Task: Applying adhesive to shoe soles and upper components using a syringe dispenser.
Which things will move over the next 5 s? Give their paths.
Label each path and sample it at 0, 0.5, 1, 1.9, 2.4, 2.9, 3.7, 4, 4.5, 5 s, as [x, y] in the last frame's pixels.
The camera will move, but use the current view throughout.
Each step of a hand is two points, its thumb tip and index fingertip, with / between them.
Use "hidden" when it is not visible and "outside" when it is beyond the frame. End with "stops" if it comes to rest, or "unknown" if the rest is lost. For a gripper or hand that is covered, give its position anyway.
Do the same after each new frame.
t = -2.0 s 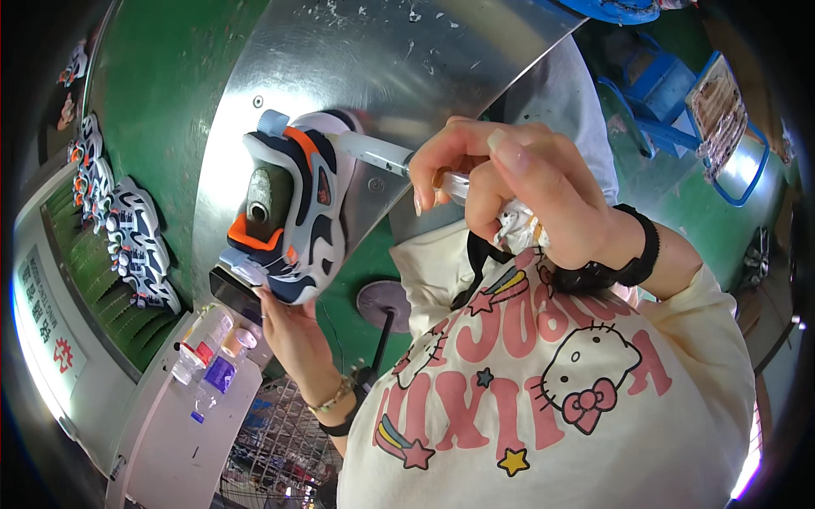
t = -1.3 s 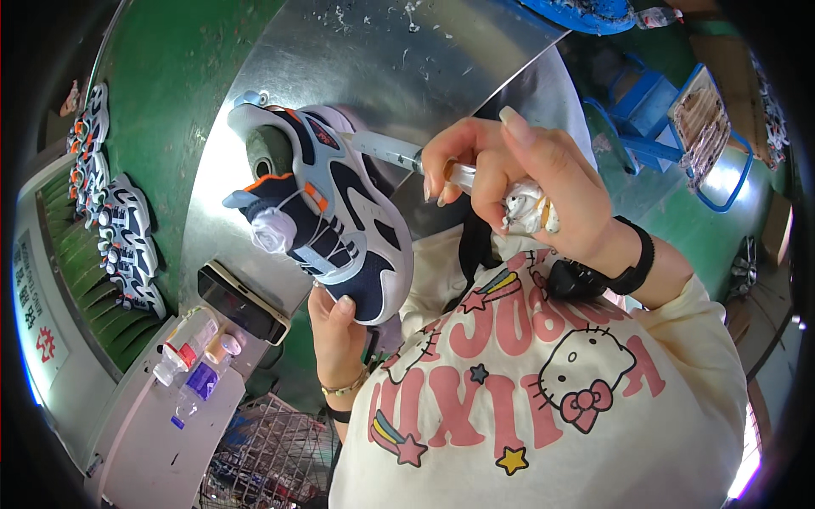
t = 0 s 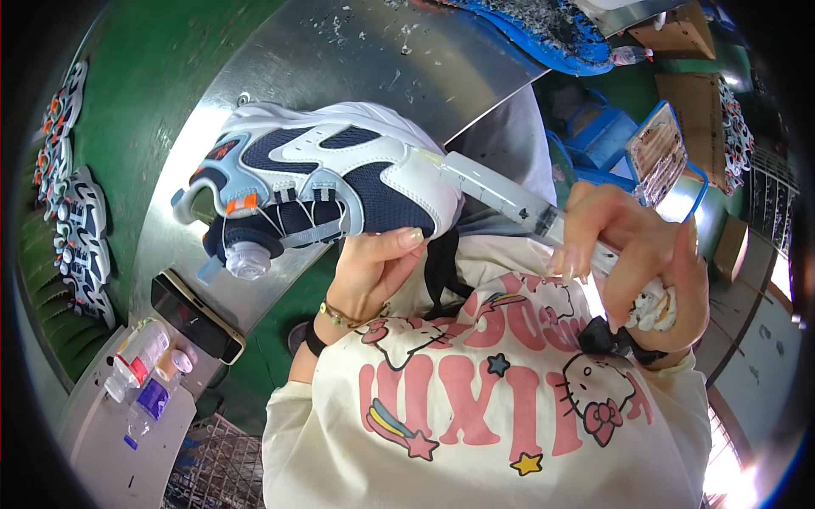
clear glue syringe: [522, 207] [549, 146] [504, 121] [541, 46] [551, 33] [573, 29] [628, 107] [524, 243] [437, 184] [325, 162]
navy and white sneaker: [325, 185] [314, 124] [262, 82] [77, 209] [89, 216] stops
navy and white sneaker: hidden hidden hidden hidden hidden [213, 34] [275, 225] [240, 256] [198, 246] [204, 207]
left hand: [411, 236]/[408, 179] [420, 115]/[402, 45] [337, 42]/[377, 31] [95, 199]/[107, 181] outside [224, 79]/[205, 67] [180, 170]/[158, 115] [260, 207]/[203, 80] [198, 225]/[169, 75] [82, 183]/[127, 101]
right hand: [696, 205]/[619, 336] [738, 220]/[629, 322] [703, 241]/[574, 297] [679, 136]/[601, 173] [646, 73]/[584, 129] [640, 78]/[590, 117] [730, 223]/[629, 267] [783, 308]/[632, 425] [751, 200]/[603, 373] [549, 101]/[486, 263]

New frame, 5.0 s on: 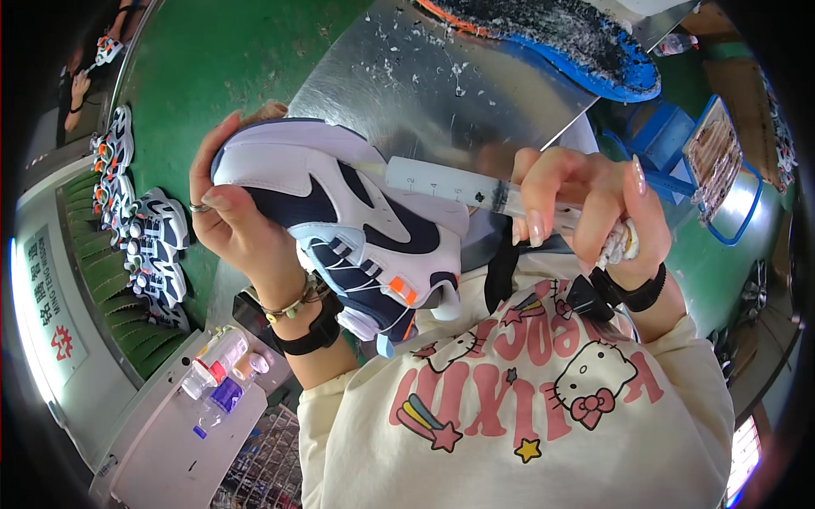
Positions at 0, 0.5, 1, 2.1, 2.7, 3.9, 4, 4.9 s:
clear glue syringe: [469, 190] [479, 218] [516, 236] [486, 231] [511, 235] [593, 254] [595, 252] [628, 189]
navy and white sneaker: [344, 223] [345, 227] [341, 226] [337, 254] [393, 261] [428, 228] [431, 226] [427, 154]
left hand: [209, 196]/[234, 116] [194, 182]/[225, 125] [189, 184]/[221, 126] [294, 325]/[305, 307] [410, 342]/[395, 305] [501, 287]/[492, 229] [502, 284]/[494, 226] [505, 138]/[503, 94]
right hand: [642, 150]/[596, 276] [619, 179]/[584, 281] [641, 221]/[601, 299] [566, 209]/[543, 280] [594, 212]/[560, 284] [716, 236]/[671, 335] [722, 238]/[672, 337] [759, 279]/[674, 328]

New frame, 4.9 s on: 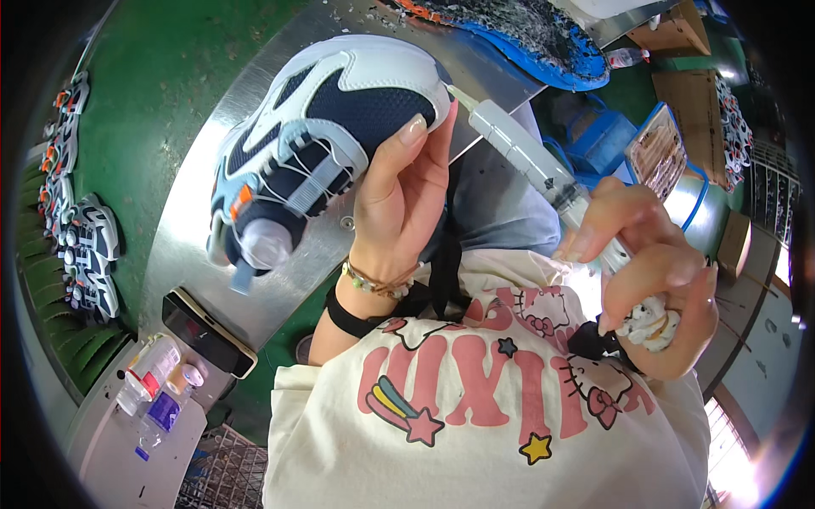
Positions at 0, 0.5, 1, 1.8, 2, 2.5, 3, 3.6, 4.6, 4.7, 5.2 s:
clear glue syringe: [541, 172] [491, 165] [562, 55] [597, 78] [595, 61] [580, 76] [622, 196] [567, 142] outside outside outside
navy and white sneaker: [318, 146] [269, 110] [117, 176] [99, 203] stops
navy and white sneaker: hidden hidden hidden hidden outside [307, 246] [374, 178] [379, 117] [297, 134] [307, 129] [297, 122]
left hand: [407, 128]/[413, 85] [336, 75]/[364, 69] [118, 189]/[130, 170] unknown
right hand: [716, 264]/[609, 327] [623, 276]/[553, 307] [653, 148]/[592, 183] [669, 126]/[620, 168] [671, 117]/[619, 149] [648, 96]/[608, 137] [784, 306]/[675, 359] [750, 193]/[662, 290] [586, 84]/[466, 101] [429, 96]/[366, 38] [382, 100]/[357, 64]

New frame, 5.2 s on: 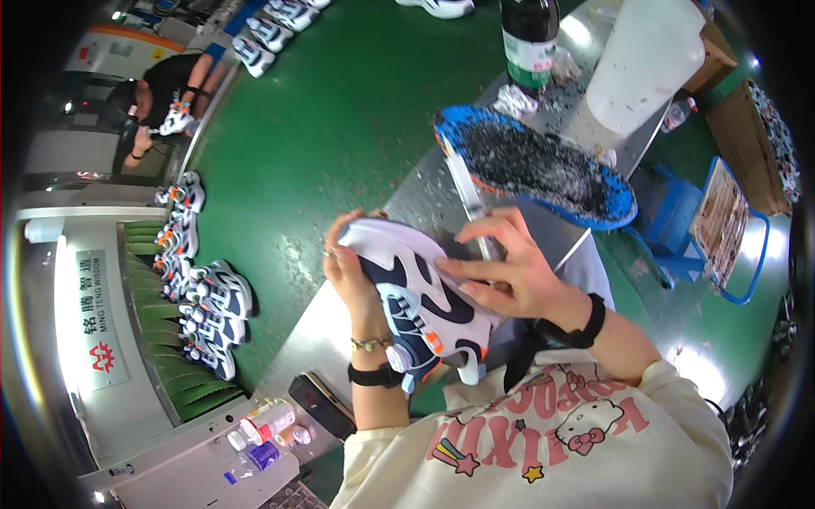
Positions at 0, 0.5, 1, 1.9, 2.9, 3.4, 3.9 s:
clear glue syringe: [471, 201] [586, 227] [493, 293] [497, 289] [542, 340] [555, 316] [546, 323]
navy and white sneaker: [414, 299] [435, 310] [435, 309] [439, 305] [436, 304] [436, 294] [409, 319]
left hand: [335, 245]/[353, 212] [351, 251]/[378, 233] [346, 245]/[385, 224] [346, 238]/[388, 216] [343, 213]/[375, 211] [351, 254]/[379, 253] [358, 363]/[362, 353]
right hand: [467, 285]/[448, 267] [654, 236]/[591, 269] [603, 311]/[530, 357] [596, 283]/[546, 353] [634, 341]/[588, 403] [625, 314]/[596, 365] [596, 325]/[570, 331]

